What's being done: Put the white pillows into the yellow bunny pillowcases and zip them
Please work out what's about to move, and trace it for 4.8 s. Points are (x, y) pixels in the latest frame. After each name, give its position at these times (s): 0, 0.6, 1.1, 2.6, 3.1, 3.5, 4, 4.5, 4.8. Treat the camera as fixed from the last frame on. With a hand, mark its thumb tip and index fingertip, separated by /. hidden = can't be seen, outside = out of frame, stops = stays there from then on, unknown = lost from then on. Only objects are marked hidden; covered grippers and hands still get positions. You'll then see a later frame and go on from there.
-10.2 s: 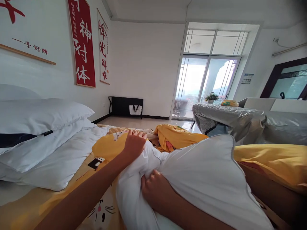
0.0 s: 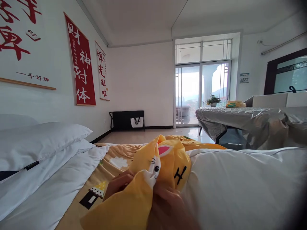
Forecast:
yellow bunny pillowcase: (151, 179) (149, 180) (153, 174) (125, 193) (119, 193) (110, 198) (112, 200) (112, 201) (114, 203)
left hand: (134, 182)/(137, 194) (131, 185)/(137, 188) (140, 184)/(149, 180) unknown
right hand: (148, 199)/(144, 199) (145, 196)/(141, 199) (151, 190)/(147, 197) (129, 147)/(132, 155) (114, 150)/(117, 149) (96, 163)/(108, 165) (88, 164)/(104, 168) (104, 148)/(110, 154) (98, 166)/(100, 173)

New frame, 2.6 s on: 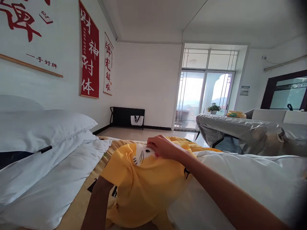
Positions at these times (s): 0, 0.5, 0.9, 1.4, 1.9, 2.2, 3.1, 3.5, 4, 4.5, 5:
yellow bunny pillowcase: (146, 182) (141, 181) (142, 184) (146, 186) (145, 186) (146, 188) (149, 186) (147, 187) (149, 185) (148, 183) (147, 179)
right hand: (149, 142)/(151, 149) (140, 143)/(141, 142) (126, 152)/(136, 155) (124, 151)/(135, 157) (134, 139)/(137, 145) (129, 155)/(129, 162) (127, 155)/(131, 160) (117, 165)/(123, 167) (124, 155)/(129, 159) (136, 143)/(131, 136) (144, 135)/(148, 141)

